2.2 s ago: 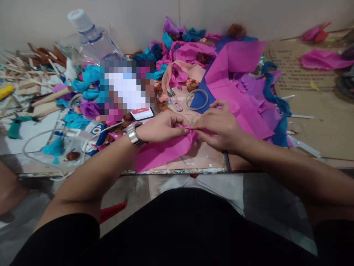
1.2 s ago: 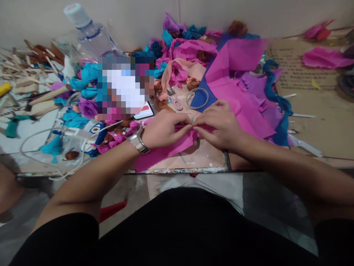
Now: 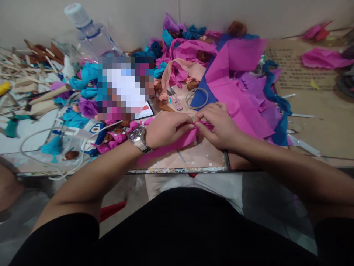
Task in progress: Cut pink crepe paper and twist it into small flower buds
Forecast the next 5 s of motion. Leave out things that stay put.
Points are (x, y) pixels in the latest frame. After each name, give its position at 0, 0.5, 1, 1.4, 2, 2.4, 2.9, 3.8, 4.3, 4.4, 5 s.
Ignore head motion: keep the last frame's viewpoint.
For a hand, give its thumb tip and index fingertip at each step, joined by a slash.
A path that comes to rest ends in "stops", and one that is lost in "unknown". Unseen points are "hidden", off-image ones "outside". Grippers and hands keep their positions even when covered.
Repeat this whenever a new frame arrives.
pink crepe paper strip: (183, 142) (173, 148) (169, 150) (170, 149) (176, 146) (177, 145) (187, 136) (181, 139) (180, 142) (175, 146) (171, 146)
left hand: (192, 126)/(190, 127) (195, 127)/(186, 133) (193, 130)/(190, 133) (196, 127)/(187, 133) (192, 124)/(189, 126) (192, 125)/(189, 126) (193, 124)/(191, 124) (194, 125)/(189, 127) (195, 128)/(191, 130) (195, 129)/(188, 133) (196, 127)/(187, 133)
right hand: (196, 124)/(196, 125) (195, 124)/(195, 125) (194, 128)/(190, 130) (193, 128)/(191, 128) (193, 124)/(194, 125) (193, 125)/(194, 128) (195, 124)/(196, 126) (195, 123)/(195, 124) (193, 126)/(194, 126) stops

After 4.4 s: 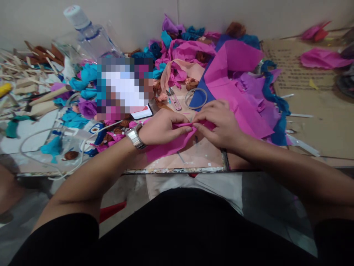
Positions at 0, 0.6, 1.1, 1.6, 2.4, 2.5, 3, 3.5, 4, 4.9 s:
pink crepe paper strip: (174, 146) (170, 146) (169, 147) (170, 146) (186, 137) (187, 137) (185, 135) (185, 135) (181, 139) (172, 146)
left hand: (194, 129)/(187, 133) (195, 127)/(186, 133) (194, 128)/(189, 133) (193, 127)/(188, 132) (190, 127)/(190, 126) (190, 126)/(189, 125) (191, 125)/(188, 126) (192, 127)/(188, 130) (191, 129)/(186, 134) (190, 124)/(181, 135)

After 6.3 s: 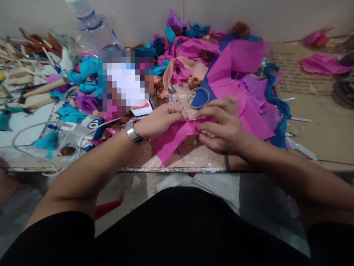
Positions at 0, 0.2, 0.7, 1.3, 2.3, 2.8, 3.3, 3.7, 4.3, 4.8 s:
pink crepe paper strip: (176, 137) (176, 138) (173, 146) (173, 147) (180, 143) (188, 138) (174, 145) (174, 145) (189, 136) (190, 135)
left hand: (188, 119)/(183, 125) (188, 119)/(184, 124) (193, 128)/(185, 134) (194, 130)/(188, 134) (197, 128)/(190, 132) (195, 126)/(188, 132) (195, 125)/(187, 134) (195, 127)/(189, 133) (194, 125)/(190, 129) (192, 126)/(191, 125)
right hand: (197, 130)/(200, 130) (198, 132)/(199, 132) (194, 131)/(192, 127) (194, 130)/(195, 129) (195, 126)/(195, 127) (196, 124)/(196, 126) (196, 127)/(193, 129) (194, 127)/(192, 129) (195, 124)/(195, 126) (197, 125)/(196, 126)

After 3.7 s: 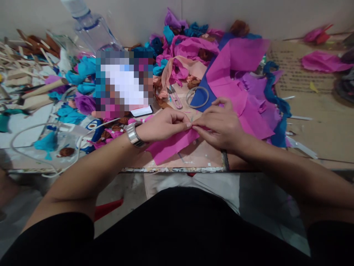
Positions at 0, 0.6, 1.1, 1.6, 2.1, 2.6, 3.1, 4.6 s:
pink crepe paper strip: (173, 146) (188, 136) (189, 135) (188, 135) (189, 135) (188, 130) (194, 128) (198, 122)
left hand: (193, 126)/(188, 133) (193, 125)/(189, 129) (191, 125)/(190, 125) (195, 125)/(190, 128) (194, 125)/(189, 129) (190, 119)/(187, 122) (187, 120)/(184, 126) (187, 123)/(184, 126)
right hand: (193, 127)/(191, 128) (194, 124)/(194, 126) (196, 124)/(195, 126) (198, 124)/(199, 126) (195, 125)/(192, 125) (196, 120)/(197, 123) (216, 99)/(204, 106) (232, 88)/(217, 83)

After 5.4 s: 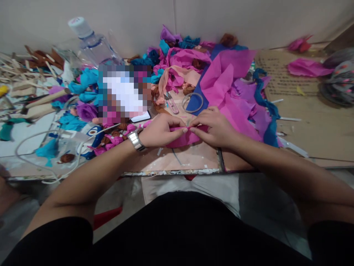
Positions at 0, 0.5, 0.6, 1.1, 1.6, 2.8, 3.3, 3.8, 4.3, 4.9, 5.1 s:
pink crepe paper strip: (185, 139) (178, 142) (176, 143) (173, 145) (173, 145) (177, 144) (180, 141) (190, 134) (184, 138) (176, 140) (180, 139)

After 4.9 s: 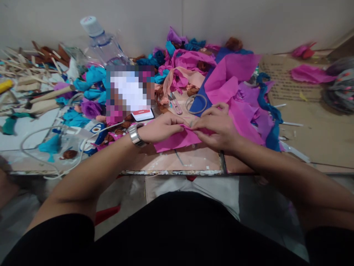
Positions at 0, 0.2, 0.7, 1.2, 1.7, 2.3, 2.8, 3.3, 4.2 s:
pink crepe paper strip: (180, 140) (183, 140) (189, 126) (188, 129) (191, 134) (185, 142) (180, 147) (179, 147) (181, 145)
left hand: (187, 129)/(190, 135) (190, 131)/(191, 135) (185, 111)/(183, 111) (186, 110)/(184, 111) (188, 122)/(185, 124) (189, 135)/(185, 139) (191, 138)/(183, 142) (191, 134)/(185, 139) (191, 132)/(185, 138)
right hand: (194, 129)/(192, 131) (194, 128)/(193, 129) (199, 123)/(201, 124) (200, 124)/(201, 126) (199, 127)/(199, 128) (196, 133)/(195, 134) (193, 133)/(192, 134) stops

